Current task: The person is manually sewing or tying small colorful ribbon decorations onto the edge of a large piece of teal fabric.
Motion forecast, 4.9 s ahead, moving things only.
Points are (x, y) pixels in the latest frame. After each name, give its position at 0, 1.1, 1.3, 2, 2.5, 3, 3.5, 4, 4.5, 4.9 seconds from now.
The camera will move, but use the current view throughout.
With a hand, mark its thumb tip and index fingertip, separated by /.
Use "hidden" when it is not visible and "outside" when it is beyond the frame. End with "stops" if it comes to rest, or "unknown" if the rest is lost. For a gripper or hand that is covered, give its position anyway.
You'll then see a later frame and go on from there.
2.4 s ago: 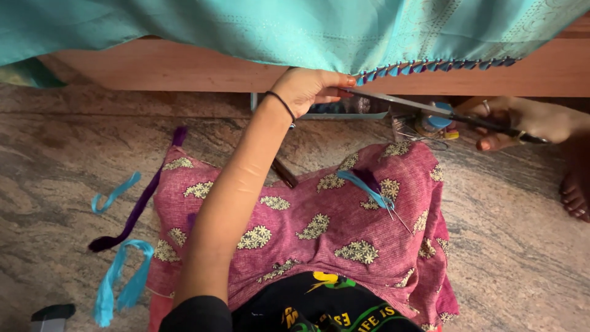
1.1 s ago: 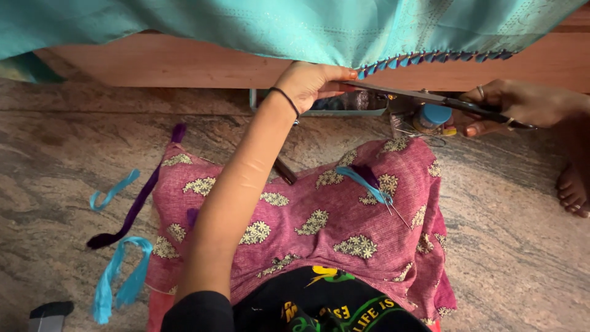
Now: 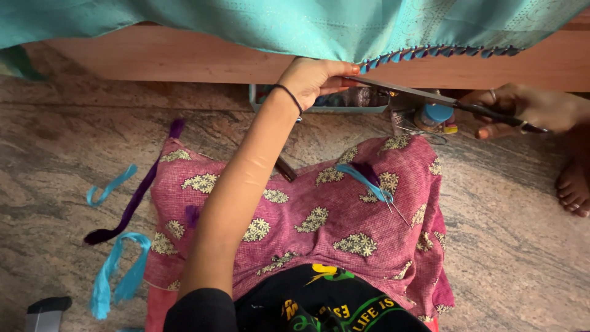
large black-handled scissors: (454, 102) (454, 101) (452, 101) (383, 221) (370, 246) stops
teal fabric with tassel edge: (304, 24) (306, 25) (305, 25) (305, 6) (310, 10) (315, 10) (316, 7) outside outside outside
left hand: (353, 66)/(355, 65) (353, 64)/(355, 64) (353, 65)/(357, 64) (354, 88)/(350, 79) (356, 73)/(360, 76) (363, 88)/(363, 81) (360, 80)/(348, 83) (382, 79)/(374, 76) (381, 86)/(385, 78) (385, 81)/(372, 79)
right hand: (478, 139)/(490, 128) (481, 139)/(486, 123) (474, 137)/(476, 122) (394, 240)/(387, 233) (382, 214)/(391, 205) (373, 74)/(362, 81) (366, 84)/(353, 88) (383, 85)/(377, 90) (395, 93)/(393, 84) (398, 94)/(398, 97)

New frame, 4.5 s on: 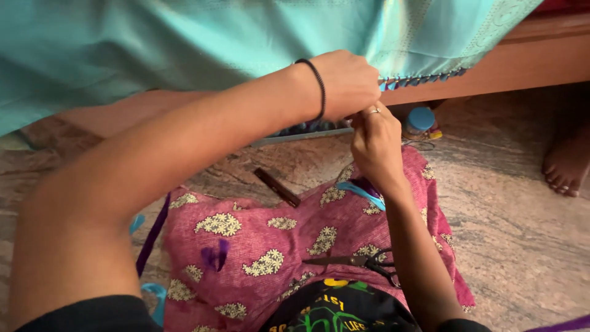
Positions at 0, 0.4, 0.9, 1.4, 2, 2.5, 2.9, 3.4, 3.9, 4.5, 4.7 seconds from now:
large black-handled scissors: (360, 262) (360, 262) (360, 262) (364, 267) (414, 177) (406, 147) (414, 142) (419, 144) (412, 142) (420, 131) (418, 129)
teal fabric with tassel edge: (281, 35) (282, 36) (285, 38) (263, 46) (243, 49) (236, 49) (237, 48) (235, 48) (236, 51) (246, 42) (247, 42)
left hand: (345, 110)/(348, 102) (348, 105)/(336, 105) (361, 113)/(354, 111) (369, 71)/(377, 65) (346, 58)/(352, 60) (341, 62)/(350, 60) (341, 62)/(348, 61) (339, 58)/(346, 55) (338, 60)/(348, 59) (342, 61)/(349, 59) (343, 63)/(349, 62)
right hand: (359, 115)/(355, 108) (361, 116)/(362, 119) (377, 238)/(376, 233) (392, 278)/(378, 255) (401, 207)/(426, 204) (404, 184)/(436, 182) (406, 176)/(436, 174) (407, 183)/(435, 173) (404, 176)/(432, 173) (402, 178)/(434, 179) (403, 180)/(433, 182)

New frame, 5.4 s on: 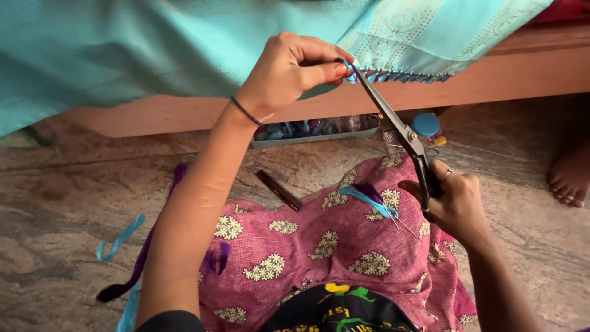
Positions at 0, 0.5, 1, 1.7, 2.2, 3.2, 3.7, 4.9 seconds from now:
large black-handled scissors: (409, 141) (413, 141) (414, 139) (413, 132) (418, 136) (428, 131) (417, 127) (417, 136)
teal fabric with tassel edge: (251, 41) (245, 47) (246, 49) (239, 52) (243, 50) stops
right hand: (403, 187)/(435, 191) (404, 193)/(441, 192) (410, 187)/(442, 189) (409, 182)/(440, 182) (411, 192)/(441, 189) (422, 186)/(448, 177) (416, 178)/(441, 174) (408, 188)/(440, 186)

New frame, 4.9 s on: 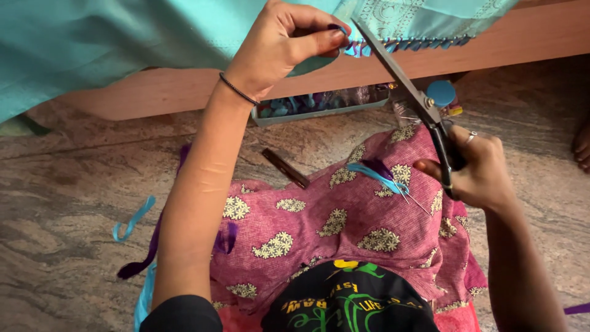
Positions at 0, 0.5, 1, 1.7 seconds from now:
large black-handled scissors: (426, 108) (413, 108) stops

